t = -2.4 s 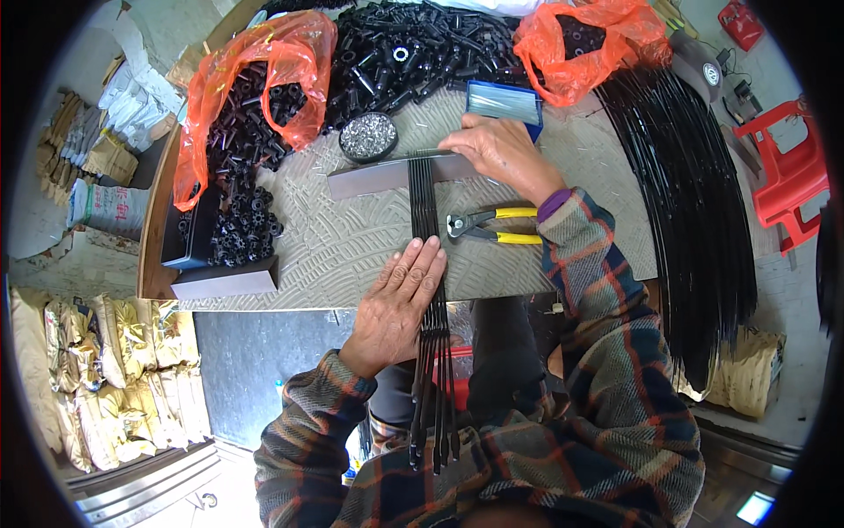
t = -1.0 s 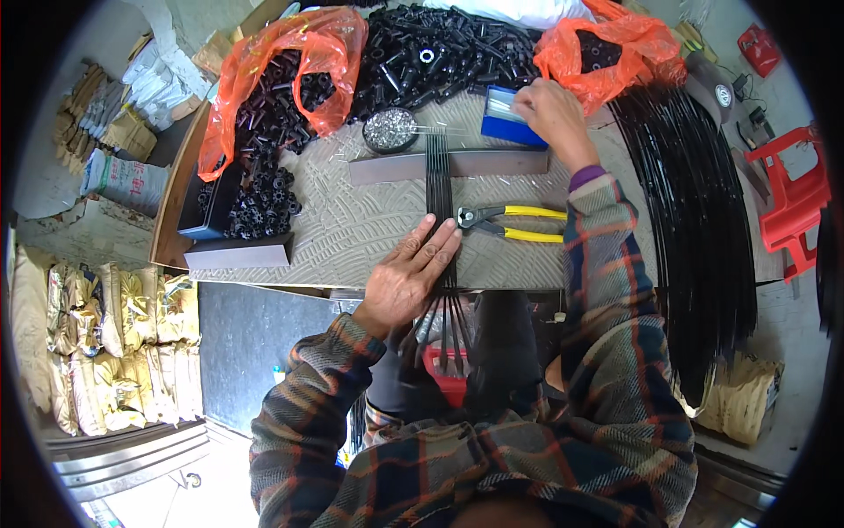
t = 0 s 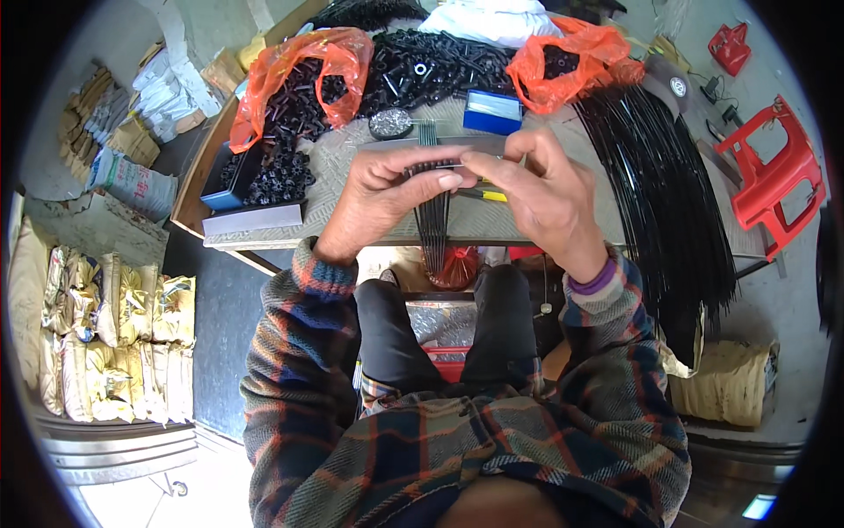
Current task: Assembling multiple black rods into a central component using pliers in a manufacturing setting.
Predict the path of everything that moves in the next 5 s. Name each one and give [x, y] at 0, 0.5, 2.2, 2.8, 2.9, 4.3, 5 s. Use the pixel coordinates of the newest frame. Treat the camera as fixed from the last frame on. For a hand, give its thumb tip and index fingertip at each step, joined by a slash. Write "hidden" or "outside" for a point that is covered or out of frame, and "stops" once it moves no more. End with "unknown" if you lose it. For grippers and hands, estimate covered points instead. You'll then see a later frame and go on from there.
bundle of thin black rods: [431, 205] [430, 194] [453, 274] [441, 283] [447, 280] [448, 379] [458, 385]
thin silver wire: [455, 165] [446, 157] hidden hidden hidden [453, 261] [451, 277]
left hand: [452, 184]/[463, 148] [445, 173]/[458, 149] [380, 253]/[339, 218] [459, 318]/[455, 309] [460, 319]/[461, 310] [458, 265]/[463, 261] [464, 283]/[468, 268]
right hand: [506, 173]/[481, 156] [502, 168]/[469, 144] [589, 355]/[582, 324] [445, 332]/[441, 329] [446, 330]/[444, 329] [504, 122]/[503, 118] [505, 279]/[488, 260]

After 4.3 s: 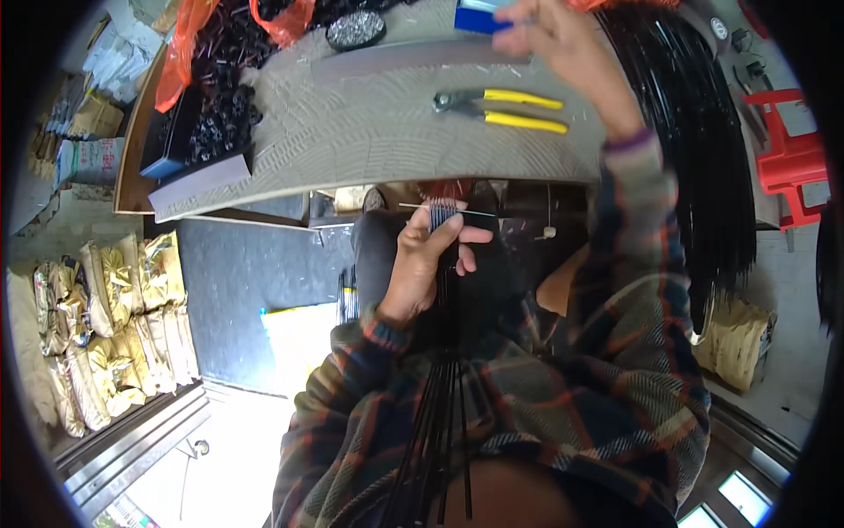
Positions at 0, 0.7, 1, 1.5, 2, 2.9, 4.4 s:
bundle of thin black rods: [444, 359] [456, 374] stops
thin silver wire: [446, 210] [445, 238] [450, 237] [459, 241] [457, 241] [450, 245] [441, 244]
thin silver wire: hidden [478, 230] [474, 228] [477, 231] [475, 229] [464, 233] [442, 235]
left hand: [453, 216]/[459, 209] [462, 246]/[466, 224] [468, 247]/[469, 223] [473, 252]/[472, 222] [456, 244]/[464, 213] [443, 248]/[457, 217] [461, 258]/[473, 244]
right hand: [518, 31]/[515, 26] [514, 239]/[494, 219] [517, 235]/[496, 217] [512, 232]/[502, 220] [501, 231]/[500, 221] [486, 235]/[487, 223] [487, 235]/[481, 207]

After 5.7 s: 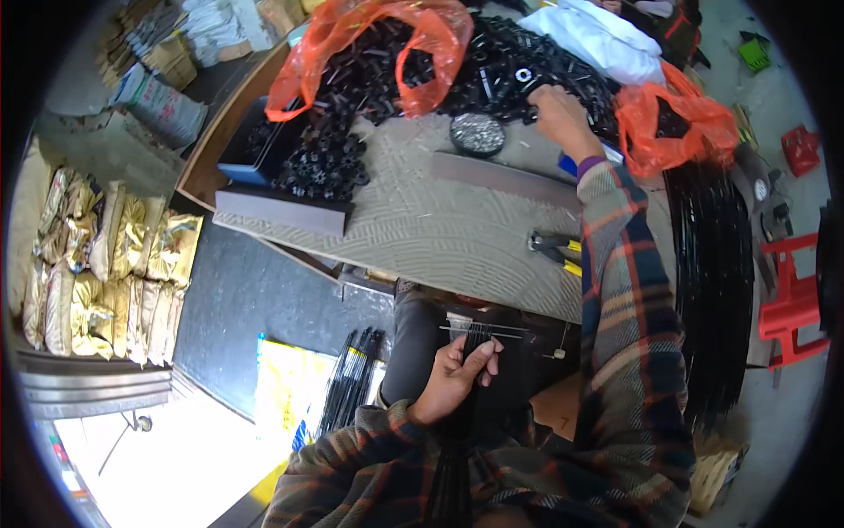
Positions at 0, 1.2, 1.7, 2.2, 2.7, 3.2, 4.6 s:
bundle of thin black rods: [456, 429] [448, 424] [451, 434] [468, 457] [480, 469] stops
thin silver wire: [480, 331] [468, 323] [476, 331] [493, 341] [516, 364] [523, 377] [519, 377]
thin silver wire: [485, 325] [471, 314] [480, 323] [499, 331] [527, 357] [527, 371] [528, 373]
long black plastic runner tube: [535, 108] hidden hidden [536, 280] [554, 309] [543, 323] [524, 333]
short black plastic notched cap: hidden [374, 99] [424, 172] [503, 303] [518, 342] [512, 358] [491, 364]
left hand: [490, 344]/[499, 347] [476, 335]/[486, 339] [484, 344]/[494, 348] [470, 336]/[488, 342] [494, 366]/[502, 362] [499, 384]/[498, 369] [502, 386]/[494, 369]
right hand: [547, 110]/[536, 103] [377, 109]/[376, 99] [388, 126]/[386, 120] [502, 296]/[490, 281] [522, 328]/[515, 315] [511, 344]/[516, 333] [490, 351]/[518, 341]

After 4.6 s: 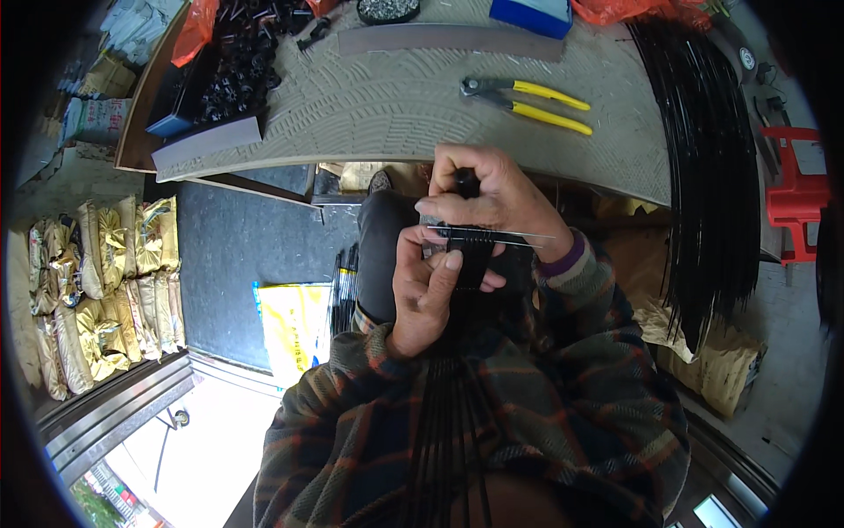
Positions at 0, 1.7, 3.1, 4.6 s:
thin silver wire: [477, 239] [439, 233] [473, 224] [448, 227]
thin silver wire: [488, 232] [450, 225] [480, 218] [451, 221]
long black plastic runner tube: [466, 180] [491, 253] [512, 160] [432, 182]
short black plastic notched cap: [433, 224] [404, 216] [453, 208] hidden
left hand: [456, 252]/[445, 235] [417, 248]/[406, 231] [443, 235]/[452, 210] [437, 236]/[438, 209]
right hand: [426, 208]/[461, 192] [435, 259]/[437, 244] [574, 116]/[506, 124] [446, 195]/[407, 146]

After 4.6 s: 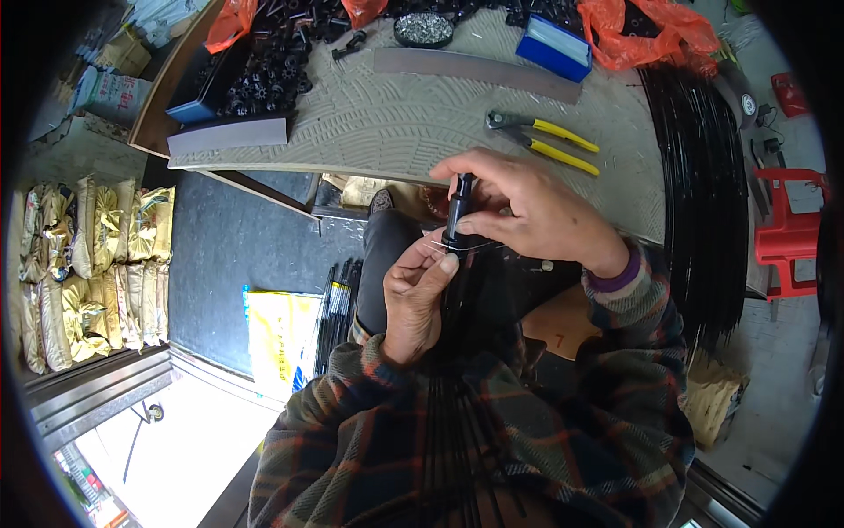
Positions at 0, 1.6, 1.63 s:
thin silver wire: [464, 251] [423, 252] [423, 253]
thin silver wire: [468, 246] [424, 245] [424, 245]
long black plastic runner tube: [459, 207] [379, 212] [380, 212]
left hand: [454, 258]/[457, 233] [383, 261]/[403, 225] [383, 262]/[403, 226]
right hand: [469, 221]/[440, 171] [412, 276]/[414, 262] [413, 276]/[414, 262]

